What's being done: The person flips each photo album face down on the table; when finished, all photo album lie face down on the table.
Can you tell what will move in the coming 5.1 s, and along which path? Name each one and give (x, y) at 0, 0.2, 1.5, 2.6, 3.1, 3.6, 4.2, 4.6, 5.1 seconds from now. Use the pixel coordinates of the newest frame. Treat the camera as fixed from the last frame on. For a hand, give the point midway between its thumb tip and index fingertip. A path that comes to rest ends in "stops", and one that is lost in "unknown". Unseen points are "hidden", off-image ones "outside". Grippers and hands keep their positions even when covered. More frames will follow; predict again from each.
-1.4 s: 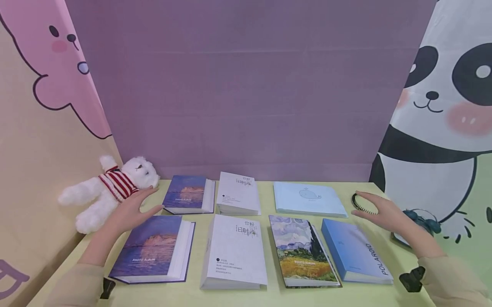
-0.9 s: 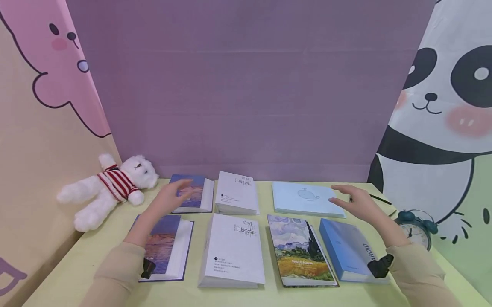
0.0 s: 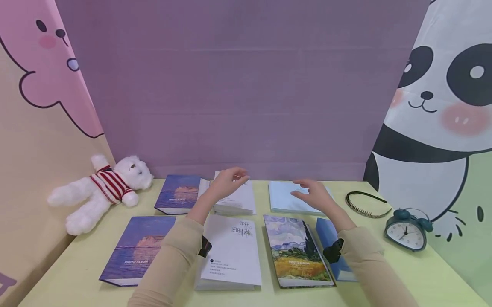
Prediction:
pale blue wide photo album: (300, 199) (300, 199) (304, 197) (303, 197) (302, 195) (298, 194) (296, 191) (298, 187) (295, 173)
left hand: (258, 175) (267, 177) (280, 195) (278, 194) (276, 189) (278, 183) (287, 188) (292, 192) (294, 189)
right hand: (300, 186) (297, 188) (292, 206) (292, 203) (291, 202) (292, 190) (295, 173) (298, 169) (311, 156)

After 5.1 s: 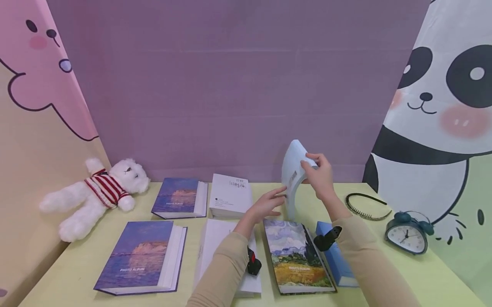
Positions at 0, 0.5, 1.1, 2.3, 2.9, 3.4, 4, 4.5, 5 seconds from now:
pale blue wide photo album: (294, 176) (296, 180) (302, 189) (299, 201) stops
left hand: (293, 191) (292, 197) (292, 206) (283, 202) (282, 205) (285, 205) (280, 194) (264, 184) (248, 179)
right hand: (310, 158) (321, 161) (337, 174) (338, 198) (336, 207) (333, 207) (328, 196) (304, 181) (272, 179)

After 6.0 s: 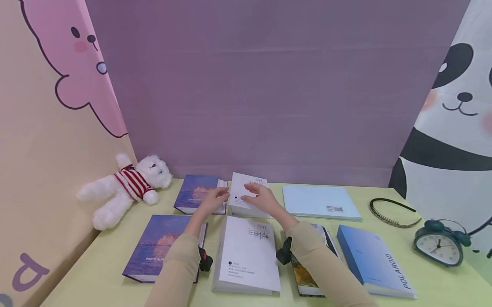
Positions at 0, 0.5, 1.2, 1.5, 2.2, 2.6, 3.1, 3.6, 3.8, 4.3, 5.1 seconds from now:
small white photo album: (249, 194) (249, 194) (251, 191) (249, 189) (242, 186) (242, 184) (243, 184) (248, 185) (250, 186) (255, 190) (253, 195)
left hand: (239, 189) (241, 196) (242, 193) (239, 189) (238, 185) (240, 182) (244, 182) (249, 189) (250, 191) (252, 196) (245, 200)
right hand: (252, 190) (255, 199) (255, 199) (253, 195) (250, 188) (249, 180) (254, 179) (260, 182) (262, 180) (272, 182) (277, 195)

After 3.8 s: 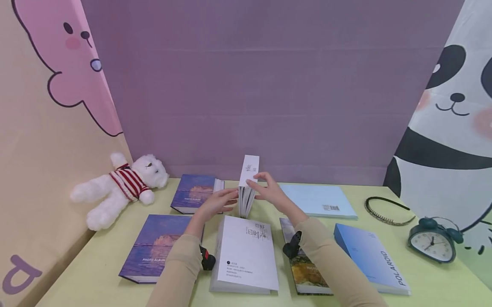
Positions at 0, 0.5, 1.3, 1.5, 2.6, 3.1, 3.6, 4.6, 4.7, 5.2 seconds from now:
small white photo album: (248, 185) (252, 190) (251, 195) stops
left hand: (248, 190) (249, 195) (242, 199) (243, 201) (235, 189) (215, 184) (196, 187) (191, 196) (190, 195) (190, 184)
right hand: (260, 179) (270, 181) (274, 194) (276, 196) (268, 186) (243, 184) (226, 190) (219, 205) stops

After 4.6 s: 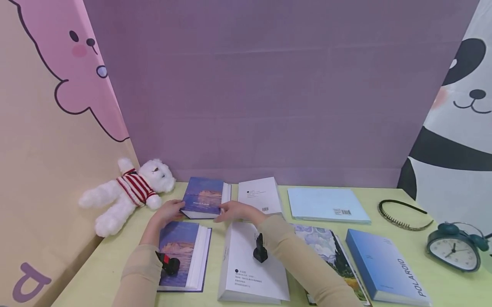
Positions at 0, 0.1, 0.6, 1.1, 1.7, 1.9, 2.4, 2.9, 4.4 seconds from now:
small purple seascape photo album: (206, 198) (206, 197) (206, 189) (202, 187) (200, 186) (199, 185) (199, 186) (203, 185) (207, 196)
left hand: (198, 200) (197, 199) (197, 188) (195, 183) (194, 178) (196, 175) (196, 179) (201, 181) (210, 203)
right hand: (226, 209) (227, 209) (225, 207) (219, 202) (210, 196) (208, 192) (208, 190) (216, 181) (235, 197)

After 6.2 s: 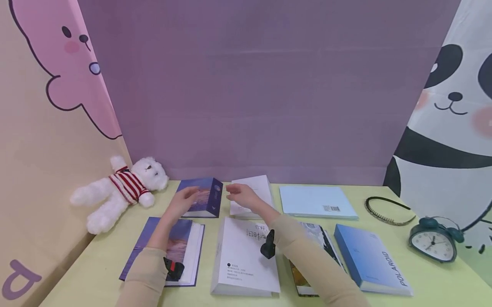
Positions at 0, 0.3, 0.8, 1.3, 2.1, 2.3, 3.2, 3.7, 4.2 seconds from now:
blue Polaroid photo album: (371, 259) (371, 259) (371, 259) (371, 259) (371, 259) (371, 259) (369, 259) (366, 253) (361, 246)
left hand: (211, 188) (226, 189) (254, 198) (289, 209) (345, 231) (356, 238) (362, 255) (356, 247) (349, 236)
right hand: (237, 190) (255, 186) (283, 189) (312, 204) (359, 233) (366, 245) (370, 263) (368, 255) (369, 242)

